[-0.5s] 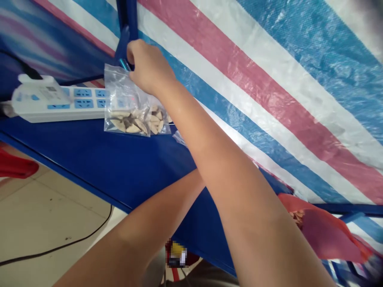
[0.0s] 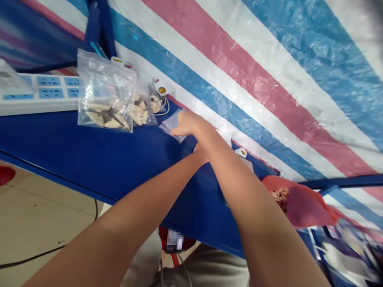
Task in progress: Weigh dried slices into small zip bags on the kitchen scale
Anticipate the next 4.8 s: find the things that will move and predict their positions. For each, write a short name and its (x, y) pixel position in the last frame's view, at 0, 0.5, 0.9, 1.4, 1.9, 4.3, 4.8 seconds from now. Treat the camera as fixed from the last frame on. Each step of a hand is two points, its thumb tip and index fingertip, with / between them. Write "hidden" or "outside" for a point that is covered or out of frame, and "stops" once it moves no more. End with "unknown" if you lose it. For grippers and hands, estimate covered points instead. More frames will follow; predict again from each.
small clear zip bag: (173, 126) (247, 209) outside outside outside hidden hidden
handful of dried slices: hidden hidden hidden hidden hidden (309, 272) (305, 265)
right hand: (174, 134)/(179, 130) (277, 237)/(283, 254) outside outside outside (323, 254)/(302, 266) (317, 246)/(300, 258)

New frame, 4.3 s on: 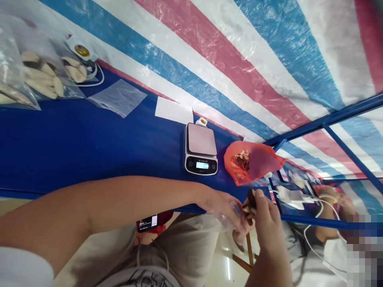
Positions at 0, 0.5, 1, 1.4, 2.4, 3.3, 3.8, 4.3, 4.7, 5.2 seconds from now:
small clear zip bag: hidden hidden (220, 217) (221, 217) (220, 217) (219, 214) (245, 187) (217, 156) (204, 142) (204, 142)
handful of dried slices: (250, 207) (247, 203) (251, 195) (253, 197) (249, 210) (215, 216) (237, 193) (210, 155) (200, 140) (200, 140)
right hand: (258, 190)/(247, 205) (254, 186)/(246, 200) (256, 188)/(251, 198) (254, 195)/(250, 193) (241, 214)/(238, 221) (247, 210)/(237, 209) (271, 184)/(269, 193) unknown

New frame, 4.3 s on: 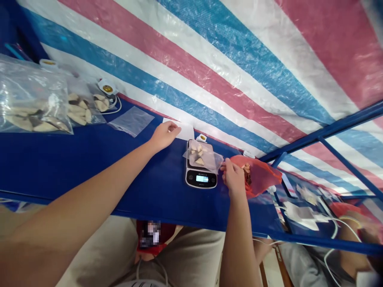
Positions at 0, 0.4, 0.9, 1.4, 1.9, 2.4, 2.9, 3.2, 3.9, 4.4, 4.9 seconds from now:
small clear zip bag: (213, 168) (203, 155) stops
handful of dried slices: (206, 167) (198, 153) stops
single pale dried slice: hidden hidden hidden (229, 176) (228, 174) (225, 171) (219, 161) (212, 161) stops
left hand: (182, 128)/(179, 129) (187, 134)/(177, 142) (181, 131)/(168, 134) (176, 131)/(176, 143) (179, 128)/(176, 143) (180, 128)/(176, 143) (180, 128)/(177, 142) (181, 127)/(177, 141) (179, 126)/(178, 133) (175, 126)/(175, 133) (176, 127)/(175, 133)

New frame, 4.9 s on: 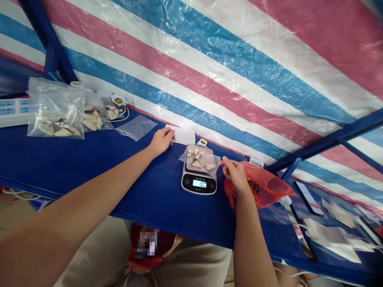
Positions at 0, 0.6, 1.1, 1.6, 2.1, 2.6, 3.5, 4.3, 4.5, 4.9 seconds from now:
handful of dried slices: (194, 158) (202, 167) (192, 172) (199, 156) stops
right hand: (222, 157)/(219, 167) (215, 147)/(210, 152) (212, 149)/(208, 154) (226, 160)/(227, 162) (234, 154)/(230, 160) (231, 155)/(231, 161) stops

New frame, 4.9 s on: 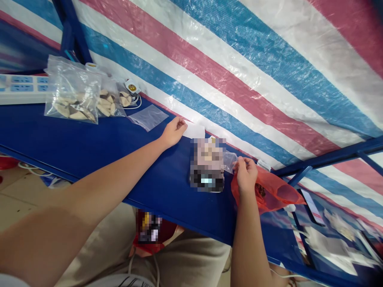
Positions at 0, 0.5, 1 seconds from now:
small clear zip bag: (217, 158) (218, 156) (222, 143)
handful of dried slices: (209, 153) (211, 152) (215, 148)
right hand: (240, 156)/(239, 161) (239, 155)/(239, 160) (238, 137)/(242, 132)

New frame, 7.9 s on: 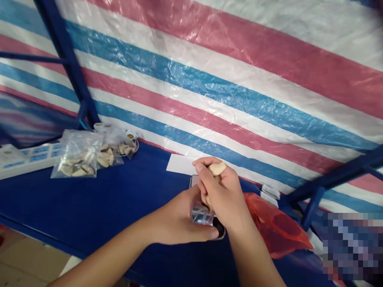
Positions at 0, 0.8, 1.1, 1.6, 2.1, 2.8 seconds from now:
small clear zip bag: (202, 214) (196, 232) (198, 241) (200, 245) (200, 242) (201, 242)
handful of pale dried slices: (215, 175) (218, 193) (209, 203) (207, 202) (211, 196) (223, 196)
left hand: (220, 235)/(220, 201) (220, 241)/(218, 197) (223, 242)/(218, 207) (222, 241)/(216, 208) (218, 238)/(214, 193) (214, 251)/(214, 197)
right hand: (196, 163)/(194, 168) (200, 193)/(194, 198) (195, 213)/(191, 213) (193, 208)/(194, 218) (197, 200)/(201, 210) (201, 195)/(204, 203)

